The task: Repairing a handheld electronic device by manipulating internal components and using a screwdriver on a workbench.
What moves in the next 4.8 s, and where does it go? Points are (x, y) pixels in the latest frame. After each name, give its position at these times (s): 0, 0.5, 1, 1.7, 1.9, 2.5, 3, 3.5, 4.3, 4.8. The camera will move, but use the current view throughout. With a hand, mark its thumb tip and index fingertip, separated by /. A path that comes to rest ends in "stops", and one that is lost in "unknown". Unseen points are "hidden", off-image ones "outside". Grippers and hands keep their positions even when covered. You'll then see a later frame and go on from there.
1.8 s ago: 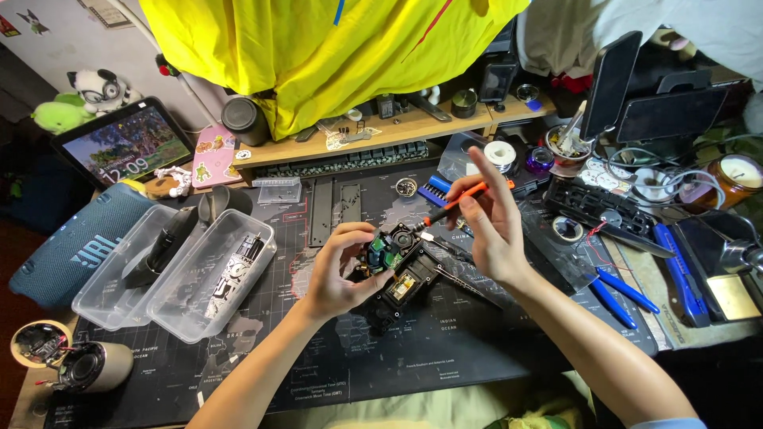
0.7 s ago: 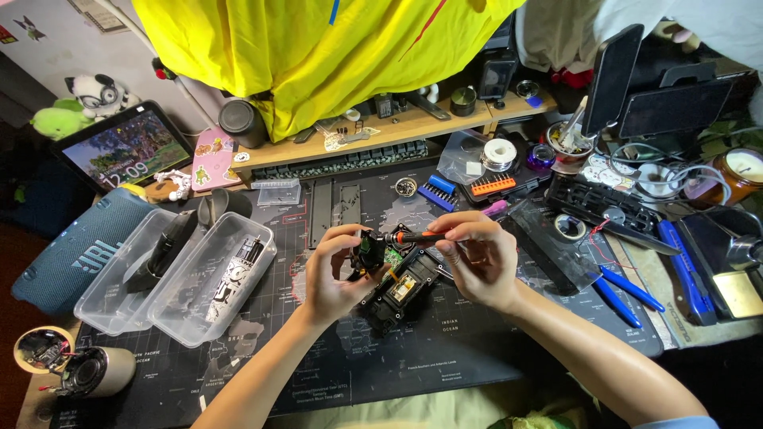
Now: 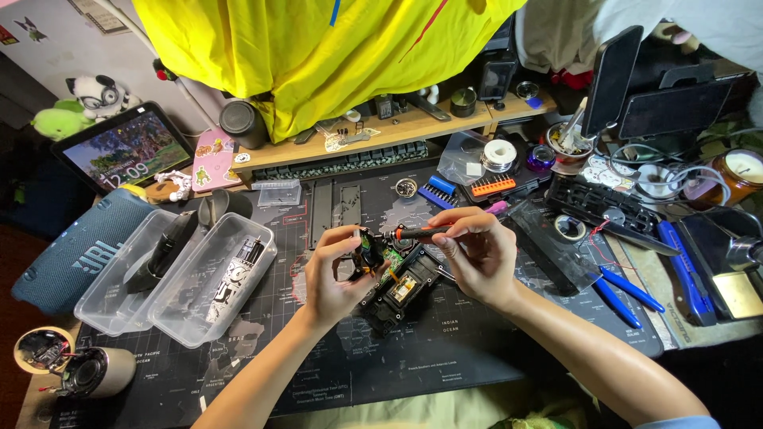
orange and black precision screwdriver: (427, 232) (431, 231) (429, 228) (423, 229) (422, 230) (420, 229) (419, 228) (418, 226) (408, 236) (409, 234)
small black circuit board module: (367, 251) (369, 251) (362, 246) (355, 242) (352, 242) (352, 240) (351, 240) (356, 238) (347, 241) (347, 241)
left hand: (388, 263)/(358, 241) (386, 265)/(363, 238) (378, 268)/(364, 225) (365, 263)/(355, 219) (367, 264)/(354, 219) (368, 264)/(353, 219) (362, 263)/(349, 217) (369, 255)/(358, 214) (359, 247)/(359, 220) (360, 248)/(361, 223)
right hand: (438, 234)/(452, 235) (423, 230)/(435, 220) (429, 222)/(424, 221) (419, 223)/(414, 226) (417, 228)/(414, 221) (416, 228)/(413, 223) (413, 233)/(411, 220) (414, 229)/(414, 221) (408, 242)/(399, 230) (412, 235)/(404, 229)

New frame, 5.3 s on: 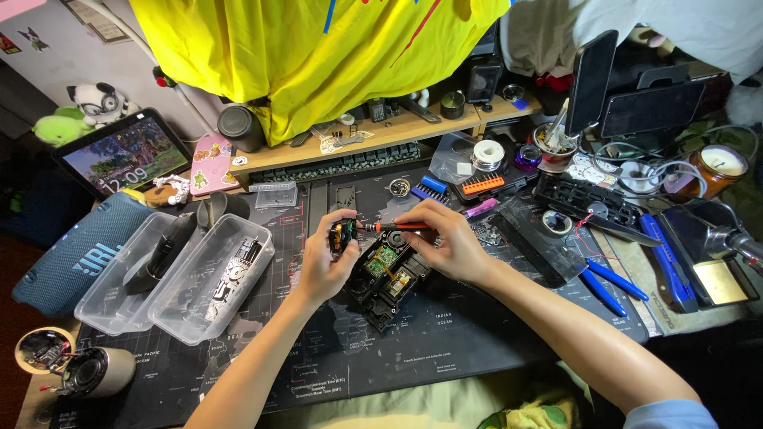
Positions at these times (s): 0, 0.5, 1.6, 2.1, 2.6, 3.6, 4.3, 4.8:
small black circuit board module: (342, 235) (340, 233) (340, 233) (340, 232) (341, 234) (334, 242) (333, 249) (333, 251)
left hand: (355, 243)/(356, 218) (355, 241)/(355, 217) (355, 243)/(355, 218) (354, 243)/(354, 218) (355, 245)/(357, 219) (352, 238)/(346, 217) (351, 242)/(350, 231) (350, 242)/(348, 232)
right hand: (400, 234)/(393, 220) (403, 234)/(397, 224) (397, 244)/(393, 224) (401, 232)/(396, 224) (402, 229)/(402, 236) (397, 238)/(392, 229) stops

